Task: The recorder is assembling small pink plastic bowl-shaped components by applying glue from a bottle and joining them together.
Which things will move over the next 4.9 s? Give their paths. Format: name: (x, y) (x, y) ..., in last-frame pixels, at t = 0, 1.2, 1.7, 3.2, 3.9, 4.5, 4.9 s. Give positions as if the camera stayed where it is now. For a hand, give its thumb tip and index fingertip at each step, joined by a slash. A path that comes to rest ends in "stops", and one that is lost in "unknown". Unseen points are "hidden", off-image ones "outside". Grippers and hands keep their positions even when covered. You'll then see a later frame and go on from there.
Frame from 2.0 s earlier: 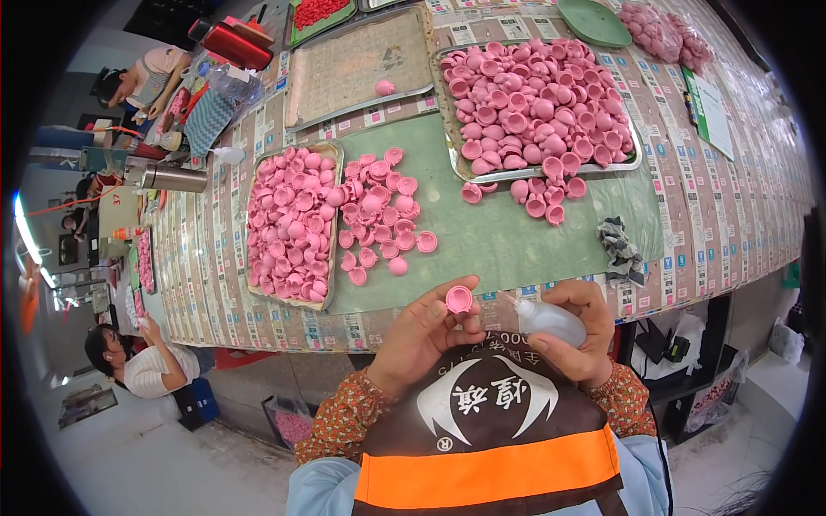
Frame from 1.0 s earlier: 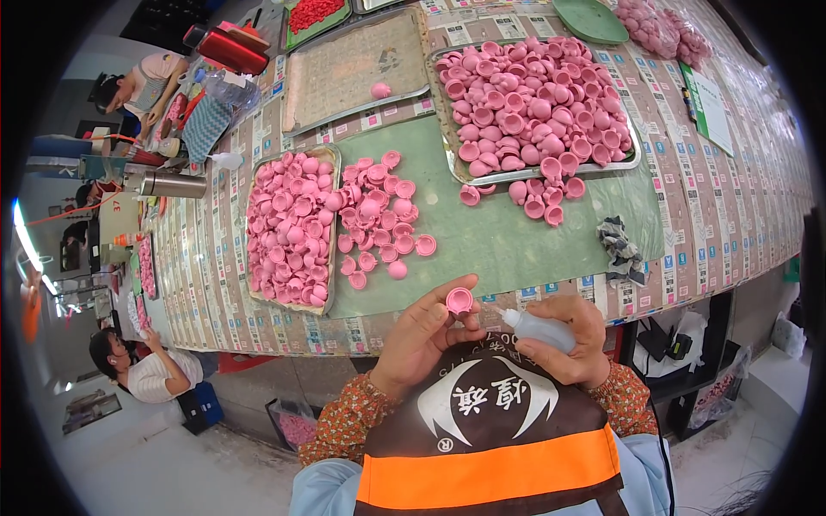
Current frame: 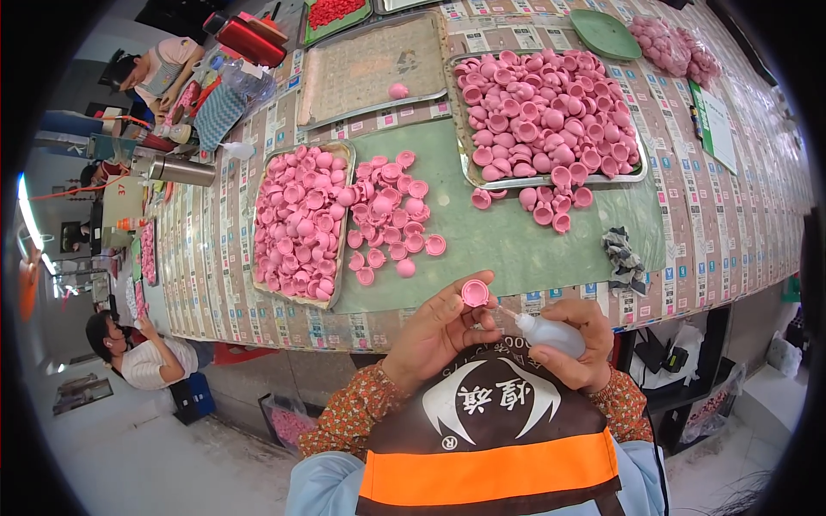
translucent glue bottle: (554, 335) (539, 342) (547, 343) (583, 311) (680, 235) (674, 232) (674, 232)
pink plastic half shell: (475, 293) (485, 305) (481, 300) (478, 303) (488, 308) (492, 306) (484, 299)
left hand: (455, 296)/(485, 277) (465, 302)/(495, 292) (463, 301)/(492, 289) (461, 301)/(492, 292) (464, 302)/(505, 300) (469, 303)/(505, 293) (461, 299)/(497, 286)
right hand: (532, 355)/(551, 315) (520, 355)/(534, 325) (527, 356)/(541, 327) (568, 327)/(589, 282) (675, 227)/(685, 220) (631, 250)/(644, 236) (564, 232)/(573, 209)

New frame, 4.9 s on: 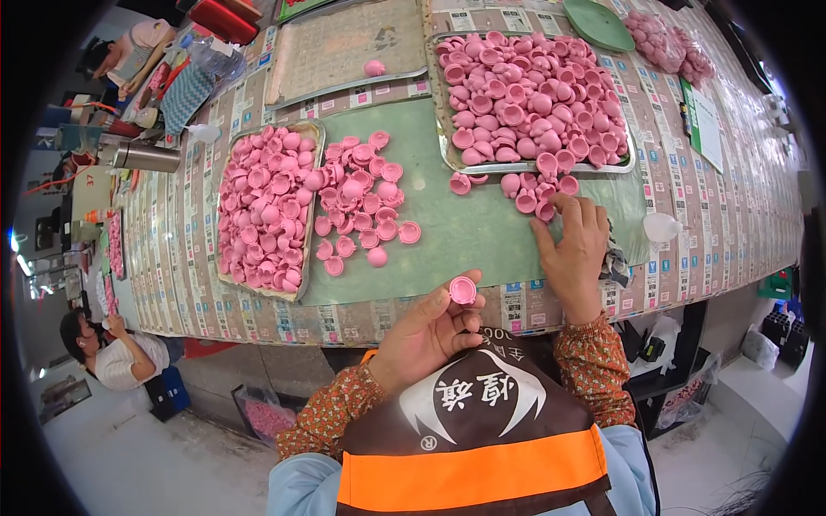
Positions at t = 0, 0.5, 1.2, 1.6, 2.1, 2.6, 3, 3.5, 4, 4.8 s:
pink plastic half shell: (462, 290) (467, 290) (477, 293) (484, 300) (486, 307) (488, 308) (478, 303) (477, 310) (476, 311) (479, 317)
pink plastic half shell: (545, 212) (540, 240) (505, 284) (480, 305) (478, 307) (480, 307) (471, 301) (476, 308) (475, 310) (478, 317)
left hand: (438, 291)/(475, 276) (445, 289)/(479, 274) (461, 300)/(479, 276) (472, 309)/(486, 285) (476, 317)/(484, 290) (480, 317)/(486, 294) (469, 308)/(480, 287) (475, 326)/(469, 292) (474, 323)/(469, 298) (476, 328)/(470, 302)
right hand: (547, 221)/(557, 198) (560, 246)/(561, 224) (516, 297)/(523, 275) (492, 319)/(500, 295) (491, 325)/(499, 299) (494, 323)/(499, 298) (490, 317)/(493, 283) (490, 320)/(486, 292) (486, 321)/(484, 300) (489, 325)/(482, 306)

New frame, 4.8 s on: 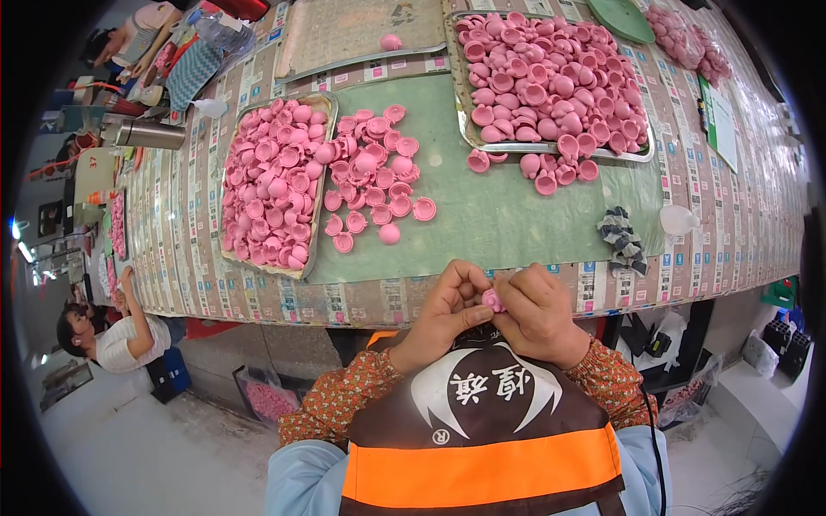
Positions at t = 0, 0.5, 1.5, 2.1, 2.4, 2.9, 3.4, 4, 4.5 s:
pink plastic half shell: (493, 301) (493, 301) (485, 281) (485, 286) (487, 286) (488, 288) (485, 291) (489, 299) (489, 289)
pink plastic half shell: (494, 299) (495, 300) (486, 279) (487, 285) (489, 285) (489, 286) (485, 290) (490, 297) (489, 288)
left hand: (490, 311)/(485, 285) (491, 313)/(481, 288) (481, 294)/(479, 256) (480, 295)/(489, 272) (482, 295)/(490, 272) (485, 299)/(491, 275) (488, 306)/(480, 273) (487, 312)/(481, 289) (485, 300)/(482, 279)
right hand: (502, 309)/(497, 288) (503, 310)/(498, 288) (496, 294)/(497, 263) (498, 295)/(498, 283) (499, 294)/(500, 284) (500, 293)/(501, 284) (500, 299)/(496, 269) (498, 308)/(500, 288) (491, 300)/(498, 280)

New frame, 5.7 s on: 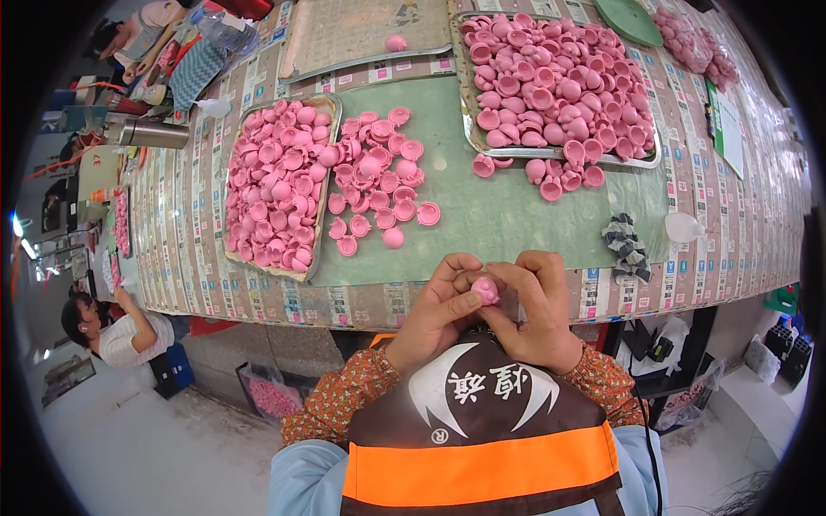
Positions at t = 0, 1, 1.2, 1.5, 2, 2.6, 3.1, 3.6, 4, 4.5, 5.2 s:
pink plastic half shell: (485, 292) (465, 273) (462, 273) (464, 275) (464, 279) (462, 278) (472, 283) (480, 284) (489, 296) (480, 281) (370, 48)
pink plastic half shell: (485, 289) (466, 271) (464, 271) (466, 274) (465, 277) (464, 277) (474, 282) (481, 282) (490, 295) (481, 280) (371, 47)
black and grey checked rag: (626, 246) (626, 246) (626, 246) (626, 246) (617, 238) (613, 265) (587, 251) (588, 245) (588, 245) (588, 245) (599, 247)
left hand: (476, 292)/(478, 264) (435, 259)/(475, 265) (433, 258)/(474, 268) (435, 259)/(474, 272) (434, 260)/(473, 268) (428, 258)/(477, 285) (452, 273)/(473, 265) (464, 280)/(479, 252) (481, 306)/(479, 279) (480, 286)/(478, 267) (379, 53)/(363, 42)
right hand: (490, 304)/(498, 265) (523, 267)/(535, 284) (534, 261)/(536, 274) (530, 265)/(541, 280) (606, 240)/(617, 230) (602, 238)/(611, 254) (578, 244)/(589, 243) (497, 303)/(511, 268) (495, 309)/(497, 287) (490, 302)/(492, 265) (596, 259)/(601, 245)

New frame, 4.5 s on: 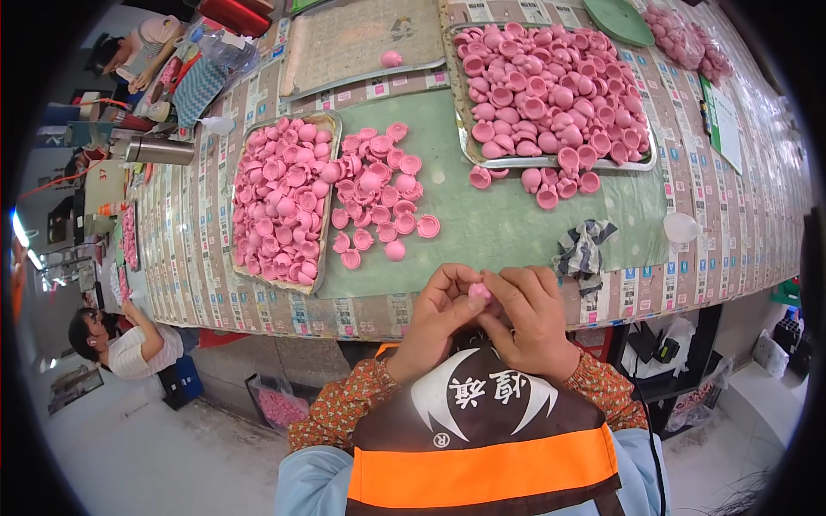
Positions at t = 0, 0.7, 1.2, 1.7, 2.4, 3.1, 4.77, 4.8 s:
translucent glue bottle: (681, 227) (681, 227) (681, 227) (684, 233) (540, 297) (534, 295) (560, 309) (560, 315)
pink plastic half shell: (479, 294) (365, 66) stops
pink plastic half shell: (480, 293) (367, 65) stops
pink plastic half shell: (409, 164) (409, 164) (409, 164) (444, 213) (497, 293) (498, 300) (472, 287) (471, 287)
black and grey checked rag: (583, 253) (600, 255) (604, 264) stops
left hand: (479, 299)/(478, 280) (375, 70)/(358, 60) (392, 114)/(386, 106) (409, 175)/(404, 163) (489, 290)/(499, 273) (493, 317)/(496, 287) (457, 294)/(479, 268) (457, 294)/(479, 267)
right hand: (490, 314)/(490, 277) (595, 266)/(600, 253) (675, 251)/(703, 245) (673, 226)/(688, 216) (508, 313)/(532, 270) (507, 301)/(523, 278) (544, 317)/(559, 277) (548, 322)/(564, 280)

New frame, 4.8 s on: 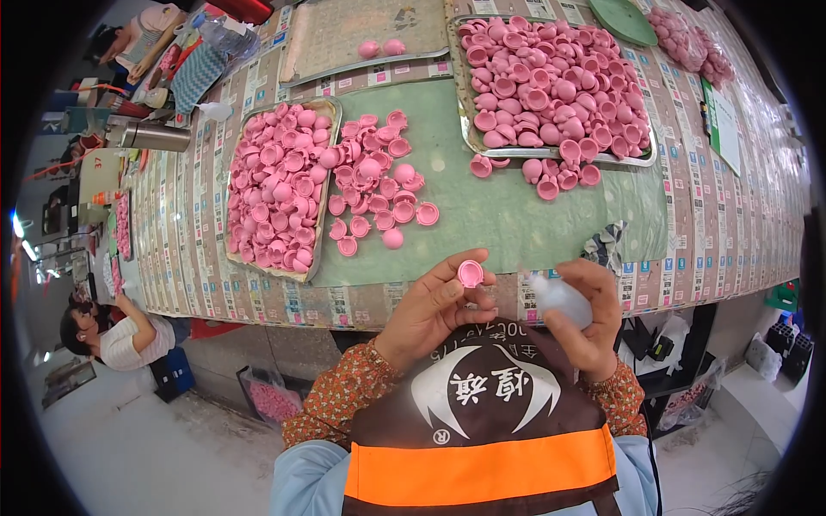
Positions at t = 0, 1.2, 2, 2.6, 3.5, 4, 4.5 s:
translucent glue bottle: (561, 302) (537, 331) (568, 305) (565, 310) (545, 326) stops
pink plastic half shell: (470, 273) (481, 285) (464, 272) (462, 258) (485, 282) stops
left hand: (457, 280)/(478, 254) (472, 294)/(490, 265) (461, 293)/(468, 248) (446, 274)/(469, 232) (468, 281)/(495, 264) (467, 281)/(493, 261) (466, 282)/(489, 260)
right hand: (548, 310)/(564, 268) (518, 343)/(535, 317) (547, 324)/(570, 271) (543, 328)/(570, 279) (523, 342)/(537, 308) (530, 340)/(543, 307) (529, 340)/(541, 308)

